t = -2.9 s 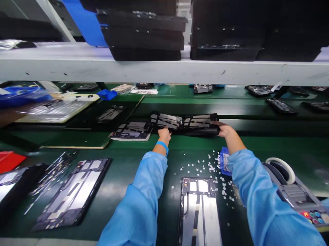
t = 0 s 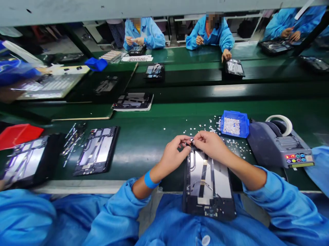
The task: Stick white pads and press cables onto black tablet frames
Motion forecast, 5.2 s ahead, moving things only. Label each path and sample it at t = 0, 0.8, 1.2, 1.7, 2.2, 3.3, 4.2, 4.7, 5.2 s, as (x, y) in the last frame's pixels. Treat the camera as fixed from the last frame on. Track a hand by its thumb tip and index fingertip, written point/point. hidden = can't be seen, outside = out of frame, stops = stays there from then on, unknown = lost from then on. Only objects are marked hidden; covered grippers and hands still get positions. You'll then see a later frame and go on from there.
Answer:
left hand: (188, 146)/(191, 140) (190, 145)/(192, 147) (191, 144)/(188, 144) (188, 149)/(189, 149) (191, 146)/(188, 146) (183, 143)/(188, 141) (187, 145)/(192, 142) (187, 145)/(191, 141) (184, 142)/(193, 139)
right hand: (194, 142)/(194, 144) (198, 143)/(197, 146) (216, 134)/(214, 135) (197, 145)/(196, 150) (200, 146)/(199, 148) (197, 137)/(200, 145) (198, 138)/(200, 143) (198, 138)/(199, 143) (202, 138)/(200, 141)

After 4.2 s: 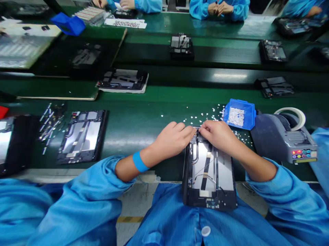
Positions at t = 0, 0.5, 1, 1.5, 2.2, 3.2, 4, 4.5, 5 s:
left hand: (189, 136)/(193, 132) (188, 136)/(193, 131) (185, 132)/(195, 129) (184, 131)/(195, 130) (183, 136)/(194, 134) (214, 140)/(210, 143) (191, 141)/(191, 140) (196, 130)/(197, 132) (196, 129)/(195, 132)
right hand: (201, 129)/(202, 134) (201, 129)/(201, 134) (205, 129)/(203, 132) (205, 140)/(195, 136) (327, 169)/(320, 171) (221, 146)/(214, 145) (207, 134)/(200, 130) (209, 133)/(199, 129) (210, 132)/(199, 130)

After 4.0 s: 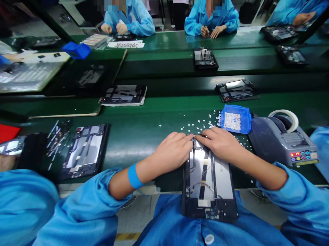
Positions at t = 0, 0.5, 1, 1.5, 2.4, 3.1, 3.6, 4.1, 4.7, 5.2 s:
black tablet frame with silver panels: (209, 178) (209, 178) (209, 178) (209, 178) (209, 178) (209, 178) (181, 173) (92, 162) stops
left hand: (188, 149)/(189, 148) (193, 137)/(194, 140) (193, 137)/(192, 140) (193, 136)/(192, 140) (193, 138)/(194, 133) (185, 139)/(186, 131) (154, 166)/(151, 143) (87, 140)/(86, 135) (187, 145)/(189, 145) (187, 151)/(188, 148)
right hand: (204, 142)/(196, 137) (205, 140)/(195, 137) (206, 139)/(196, 137) (206, 139)/(196, 137) (205, 140)/(197, 137) (227, 141)/(218, 135) (229, 198)/(220, 169) (223, 164)/(215, 156) (208, 148)/(201, 144) (192, 147)/(190, 149)

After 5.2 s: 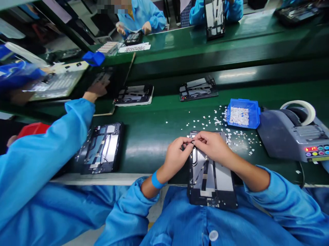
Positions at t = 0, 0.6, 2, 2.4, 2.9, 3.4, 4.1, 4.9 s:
right hand: (195, 142)/(194, 144) (196, 142)/(193, 144) (197, 142)/(197, 146) (199, 143)/(196, 146) (225, 130)/(223, 132) (201, 142)/(199, 145) (202, 143)/(200, 146) (209, 138)/(208, 139)

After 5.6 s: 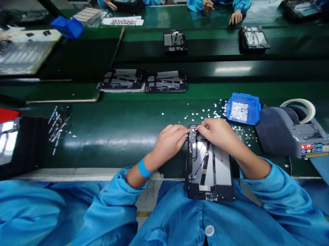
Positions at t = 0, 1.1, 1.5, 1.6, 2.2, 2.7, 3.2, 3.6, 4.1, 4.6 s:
left hand: (185, 134)/(190, 131) (188, 136)/(193, 131) (185, 136)/(193, 129) (185, 137)/(193, 130) (184, 134)/(193, 128) (187, 135)/(193, 128) (185, 137)/(197, 132) (188, 137)/(196, 132) (221, 146)/(219, 141) (191, 142)/(191, 143)
right hand: (200, 128)/(202, 133) (199, 128)/(201, 134) (200, 126)/(202, 133) (199, 126)/(202, 133) (204, 138)/(194, 134) (216, 132)/(207, 125) (315, 157)/(311, 151) (304, 154)/(302, 158) (223, 148)/(218, 149) (206, 135)/(198, 130)

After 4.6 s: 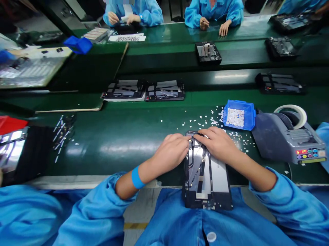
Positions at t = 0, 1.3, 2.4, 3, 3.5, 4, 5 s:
black tablet frame with silver panels: (207, 170) (207, 170) (207, 170) (207, 170) (146, 148) (94, 149) (94, 149)
black tablet frame with silver panels: (165, 91) (165, 91) (165, 91) (165, 91) (165, 91) (164, 89) (207, 169)
left hand: (188, 148)/(188, 149) (192, 134)/(192, 138) (191, 135)/(190, 132) (185, 142)/(182, 132) (133, 144)/(129, 132) (89, 137)/(78, 131) (191, 164)/(193, 146)
right hand: (203, 141)/(195, 137) (203, 139)/(196, 136) (204, 139)/(197, 136) (232, 150)/(227, 141) (195, 133)/(191, 126) (173, 84)/(174, 86) (228, 183)/(227, 169)

